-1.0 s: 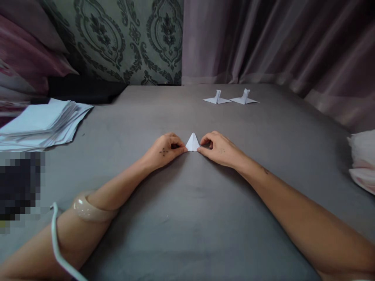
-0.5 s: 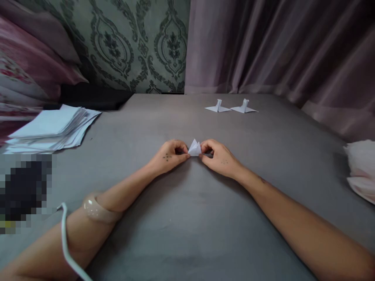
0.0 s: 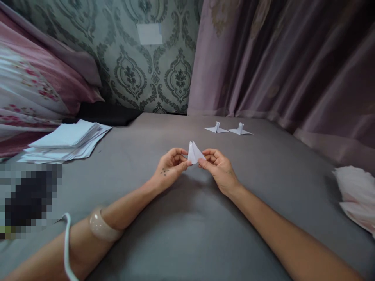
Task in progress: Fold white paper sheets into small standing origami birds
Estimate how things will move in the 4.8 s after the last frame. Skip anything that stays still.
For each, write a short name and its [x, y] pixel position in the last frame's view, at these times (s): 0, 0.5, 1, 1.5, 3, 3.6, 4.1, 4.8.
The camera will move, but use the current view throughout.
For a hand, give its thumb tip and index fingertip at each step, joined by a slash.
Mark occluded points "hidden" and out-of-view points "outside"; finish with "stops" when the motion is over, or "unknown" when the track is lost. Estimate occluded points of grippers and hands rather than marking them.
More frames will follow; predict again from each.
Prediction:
white paper origami bird: [195, 154] [194, 154] [194, 158] [195, 161] [193, 174] stops
left hand: [194, 163]/[187, 155] [190, 158]/[189, 156] [190, 158]/[189, 157] [191, 163]/[189, 157] [191, 172]/[193, 163] [190, 170]/[187, 173] [190, 173]/[187, 173] [179, 148]/[181, 157]
right hand: [198, 160]/[203, 154] [200, 159]/[202, 156] [199, 159]/[200, 159] [201, 159]/[199, 160] [194, 173]/[194, 177] [198, 170]/[198, 172] [205, 173]/[199, 172] [200, 172]/[197, 168]

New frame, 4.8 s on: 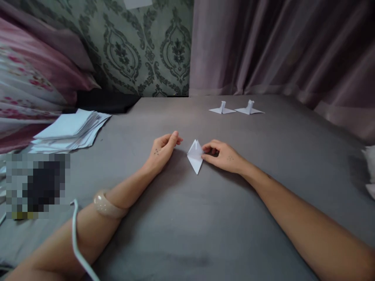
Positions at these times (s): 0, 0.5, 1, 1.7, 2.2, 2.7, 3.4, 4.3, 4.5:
left hand: [178, 132]/[183, 141] [172, 130]/[180, 140] [196, 155]/[193, 150] [186, 151]/[191, 148] [190, 154]/[189, 156] [196, 153]/[196, 154] [196, 151]/[194, 157] [198, 152]/[194, 159] [197, 151]/[198, 154]
right hand: [203, 156]/[201, 153] [203, 154]/[202, 155] [209, 148]/[206, 144] [209, 148]/[203, 144] [196, 156]/[197, 157] [207, 158]/[199, 152] [199, 150]/[197, 149] [196, 145]/[198, 152] [196, 146]/[199, 151]

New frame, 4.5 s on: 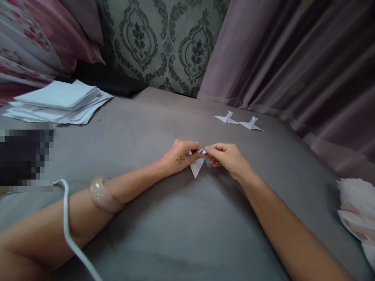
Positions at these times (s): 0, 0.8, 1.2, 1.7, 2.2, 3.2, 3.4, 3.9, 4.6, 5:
right hand: [204, 148]/[205, 154] [203, 153]/[204, 158] [202, 151]/[205, 159] [204, 152]/[204, 156] [203, 153]/[205, 154] [202, 155]/[207, 159] [202, 154]/[206, 160] [201, 156]/[208, 159] [209, 150]/[212, 153] [210, 155]/[202, 153]

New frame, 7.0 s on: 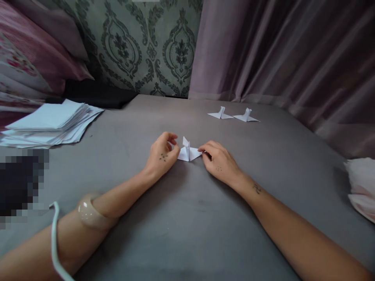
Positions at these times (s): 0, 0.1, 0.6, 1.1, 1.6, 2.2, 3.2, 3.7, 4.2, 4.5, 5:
left hand: [179, 147]/[179, 141] [181, 142]/[181, 138] [189, 140]/[188, 142] [182, 147]/[190, 145] [189, 156]/[193, 148] [192, 151]/[192, 150] stops
right hand: [205, 154]/[197, 154] [202, 154]/[195, 152] [190, 158]/[191, 156] [193, 157]/[191, 157] [200, 156]/[194, 151] [199, 153]/[194, 149] [195, 148]/[193, 151] [194, 147]/[197, 152] [195, 150]/[200, 154] [196, 151]/[199, 154] [197, 153]/[196, 151]

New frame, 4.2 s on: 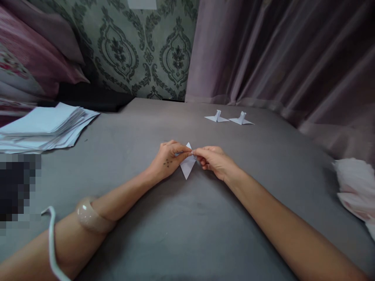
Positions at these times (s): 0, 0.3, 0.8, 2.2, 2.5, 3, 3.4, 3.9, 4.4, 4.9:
white paper origami bird: [188, 163] [188, 163] [187, 162] [187, 159] [186, 157] [186, 156] [183, 156] [185, 124] [190, 114] [192, 114]
left hand: [191, 154]/[194, 154] [191, 153]/[194, 155] [190, 152]/[192, 153] [181, 161]/[184, 143] [182, 153]/[175, 137] [180, 158]/[179, 159] [162, 142]/[166, 141] stops
right hand: [192, 153]/[197, 157] [193, 154]/[197, 157] [195, 156]/[194, 154] [203, 162]/[192, 156] [196, 165]/[188, 165] [194, 165]/[188, 164] [185, 163]/[190, 165] [191, 128]/[192, 130] [194, 118]/[192, 120] [197, 138]/[194, 137]

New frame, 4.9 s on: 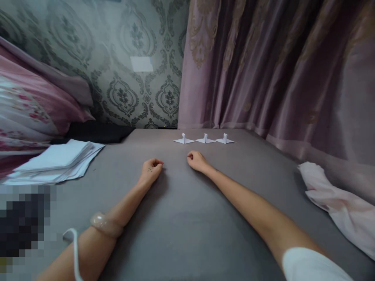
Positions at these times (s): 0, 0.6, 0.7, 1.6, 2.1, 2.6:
left hand: [161, 166]/[163, 165] [55, 170]/[58, 163] [25, 177]/[26, 170] [76, 158]/[58, 153] unknown
right hand: [190, 158]/[187, 157] [192, 166]/[188, 167] stops

